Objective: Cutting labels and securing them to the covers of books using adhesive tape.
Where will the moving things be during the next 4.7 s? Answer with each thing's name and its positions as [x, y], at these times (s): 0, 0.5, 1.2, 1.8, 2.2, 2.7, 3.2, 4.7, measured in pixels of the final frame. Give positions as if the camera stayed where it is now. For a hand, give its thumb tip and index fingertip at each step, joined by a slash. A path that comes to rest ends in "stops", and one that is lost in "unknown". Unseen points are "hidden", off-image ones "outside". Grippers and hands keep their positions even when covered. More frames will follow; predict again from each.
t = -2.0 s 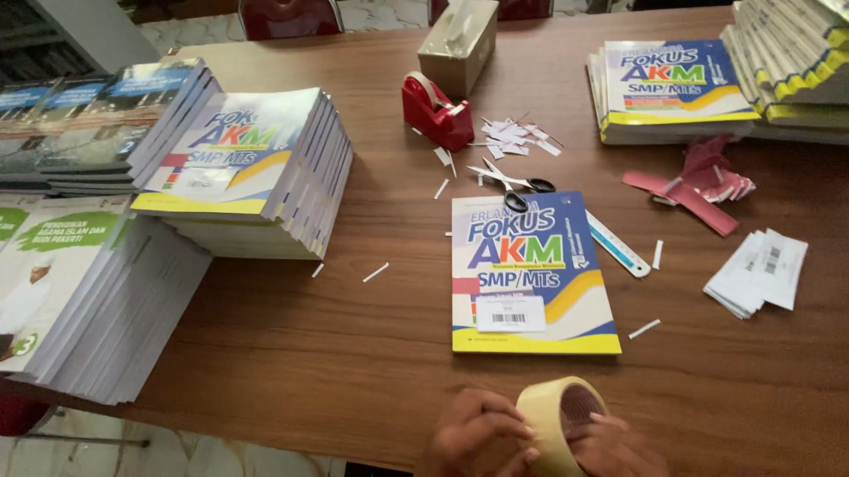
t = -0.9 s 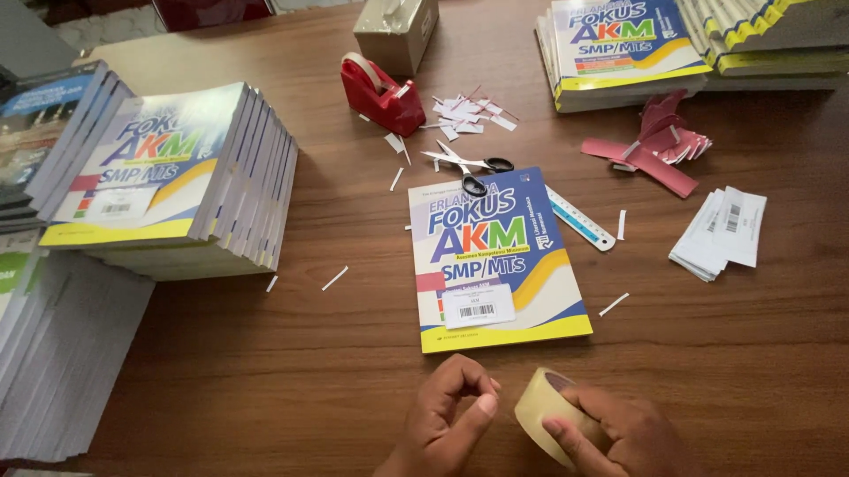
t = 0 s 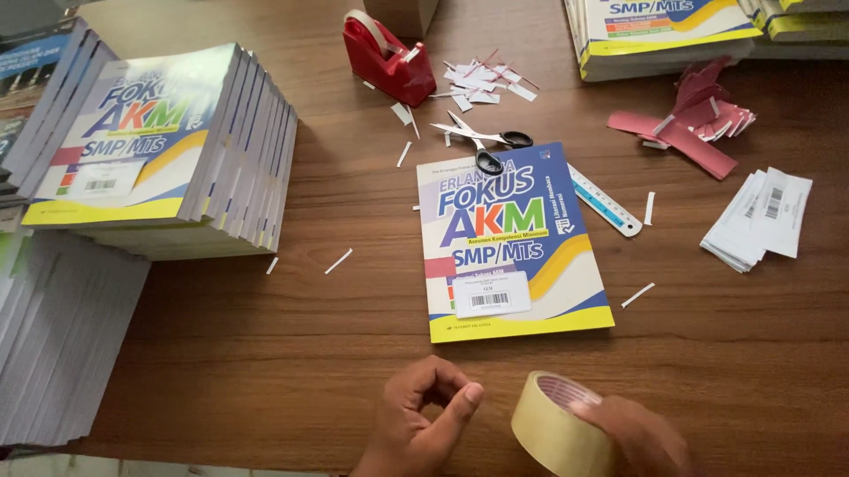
roll of clear packing tape: [562, 423] [580, 430] [603, 404] [600, 291] [593, 296] hidden hidden hidden
left hand: [476, 393]/[468, 398] [488, 395]/[477, 401] [470, 384]/[461, 386] [459, 297]/[460, 292] [455, 292]/[432, 260] [454, 294]/[433, 267] [457, 293]/[433, 267] [459, 298]/[440, 275]
right hand: [584, 446]/[577, 422] [591, 471]/[565, 451] [623, 462]/[590, 398] [601, 344]/[587, 270] [584, 347]/[570, 277] [583, 338]/[574, 320] [573, 335]/[551, 312] [566, 344]/[554, 317]

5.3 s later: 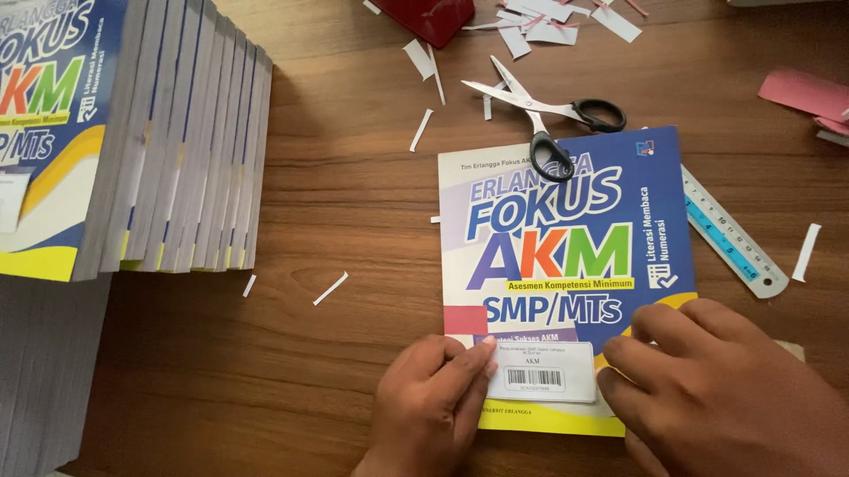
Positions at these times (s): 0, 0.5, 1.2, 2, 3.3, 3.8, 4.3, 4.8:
left hand: [487, 363]/[490, 347] [506, 375]/[496, 345] [493, 386]/[505, 350] [497, 393]/[527, 342] outside/[581, 346] outside/[582, 346] outside/[558, 327] outside/[582, 340]
right hand: [622, 427]/[619, 380] [628, 435]/[608, 360] [696, 410]/[713, 337] [671, 404]/[696, 356] [672, 395]/[697, 342] [671, 394]/[701, 331] [703, 390]/[719, 354] [692, 407]/[709, 349]

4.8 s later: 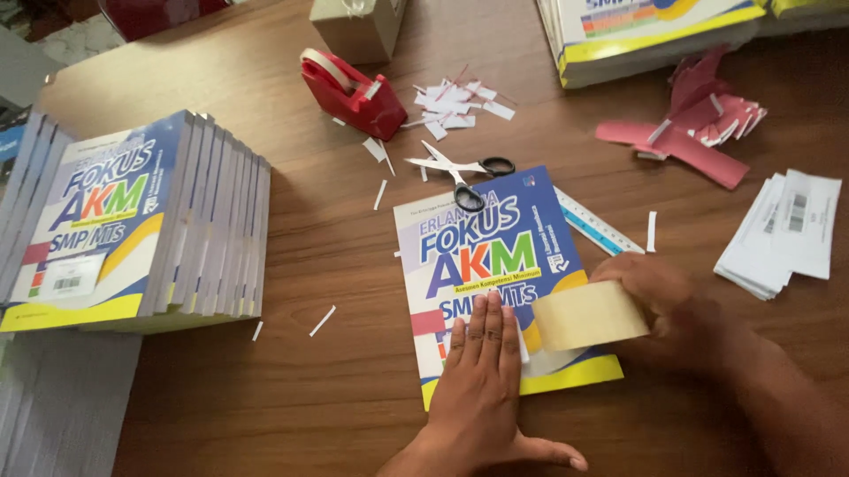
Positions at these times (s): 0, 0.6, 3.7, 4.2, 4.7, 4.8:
roll of clear packing tape: [590, 315] [573, 318] [552, 320] [580, 293] [572, 307] [568, 304]
black-handled scissors: [458, 170] [458, 170] hidden hidden [592, 427] [586, 417]
left hand: [576, 466]/[506, 311] [506, 374]/[517, 312] [514, 326]/[530, 292] [550, 280]/[535, 275] [543, 300]/[517, 294] [537, 297]/[515, 290]
right hand: [597, 344]/[590, 295] [497, 209]/[509, 169] unknown

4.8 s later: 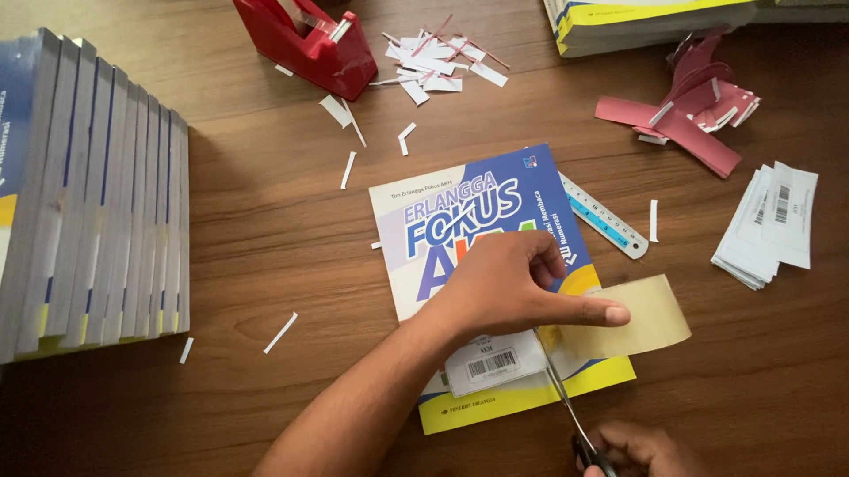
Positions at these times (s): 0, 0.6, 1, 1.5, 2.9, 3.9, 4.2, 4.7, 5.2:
roll of clear packing tape: [626, 319] [623, 317] [624, 317] [623, 315] [638, 313] [557, 211] [566, 218] [560, 213] [561, 212]
black-handled scissors: [569, 408] [566, 398] [565, 398] [564, 396] [573, 435] [629, 131] [637, 126] [633, 122] [636, 117]
left hand: [613, 320]/[552, 300] [611, 321]/[543, 299] [611, 321]/[547, 299] [609, 318]/[547, 295] [633, 311]/[570, 272] [463, 359]/[454, 315] [504, 342]/[469, 259] [536, 324]/[491, 225] [562, 396]/[502, 229]
right hand: [587, 471]/[585, 469] [580, 463]/[582, 462] [579, 465]/[581, 466] [577, 462]/[584, 467] [658, 473]/[660, 465] [664, 143]/[587, 156] [687, 143]/[591, 162] [677, 141]/[589, 159] [677, 135]/[586, 158]

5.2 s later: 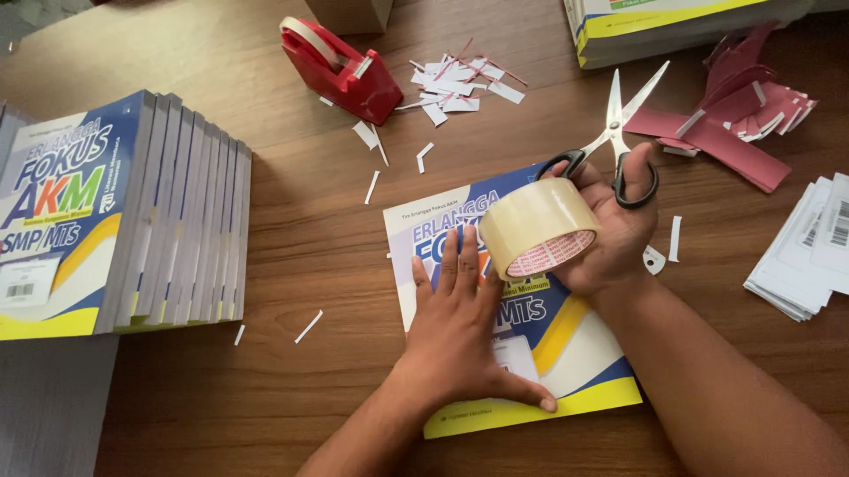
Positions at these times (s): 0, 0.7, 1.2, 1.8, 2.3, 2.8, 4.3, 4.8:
roll of clear packing tape: [539, 228] [535, 237] [530, 245] [534, 251] [479, 331] [465, 361] [461, 363] [452, 356]
black-handled scissors: [612, 134] [604, 142] [594, 153] [604, 157] [617, 274] [596, 364] [527, 351] [506, 206]
left hand: [546, 410]/[493, 241] [451, 397]/[438, 304] [437, 354]/[428, 304] [458, 381]/[435, 291] [412, 348]/[418, 294] [411, 348]/[419, 301] [412, 347]/[406, 342] [395, 328]/[395, 330]
right hand: [654, 152]/[566, 175] [650, 162]/[562, 182] [636, 172]/[559, 188] [649, 177]/[562, 197] [565, 364]/[535, 269] [528, 461]/[530, 320] [475, 427]/[478, 329] [509, 278]/[554, 191]

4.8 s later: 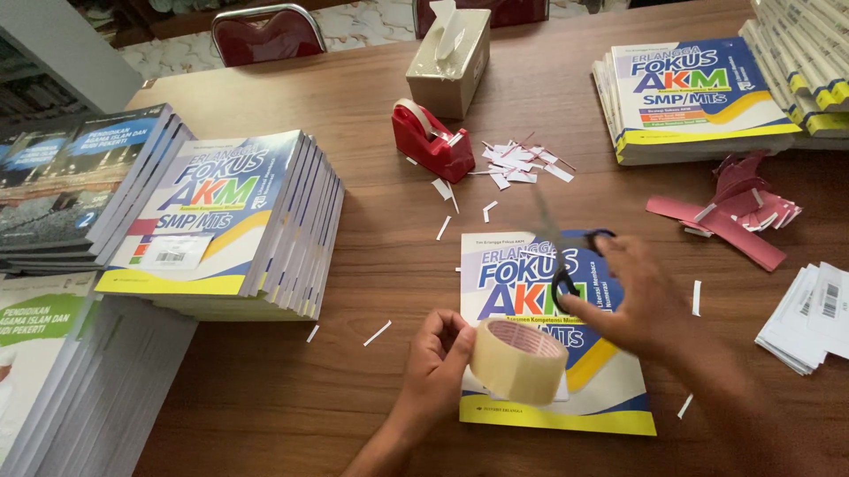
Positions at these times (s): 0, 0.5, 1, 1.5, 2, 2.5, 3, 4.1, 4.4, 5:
roll of clear packing tape: [519, 360] [541, 396] [599, 462] outside [646, 443] [633, 382] [628, 397] [617, 394] stops
left hand: [471, 333]/[470, 335] [496, 360]/[494, 358] [529, 437]/[523, 439] outside [491, 389]/[486, 391] [490, 369]/[490, 362] [492, 381]/[494, 368] [492, 383]/[487, 355] [493, 384]/[487, 359] [495, 381]/[490, 373]
right hand: [566, 304]/[601, 242] [577, 332]/[579, 313] outside outside outside/[645, 411] [649, 438]/[613, 360] [635, 455]/[610, 378] [608, 438]/[597, 368] stops

